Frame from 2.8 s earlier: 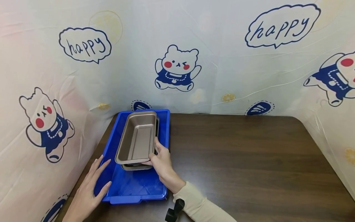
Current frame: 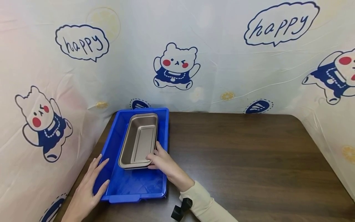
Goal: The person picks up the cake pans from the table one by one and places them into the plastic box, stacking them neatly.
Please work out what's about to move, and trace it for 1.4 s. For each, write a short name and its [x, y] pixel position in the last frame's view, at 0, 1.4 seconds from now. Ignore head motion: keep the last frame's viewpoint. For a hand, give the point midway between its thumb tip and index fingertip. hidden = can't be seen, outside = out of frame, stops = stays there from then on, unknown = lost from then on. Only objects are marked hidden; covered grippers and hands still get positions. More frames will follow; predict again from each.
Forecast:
right hand: [147, 149] [156, 148]

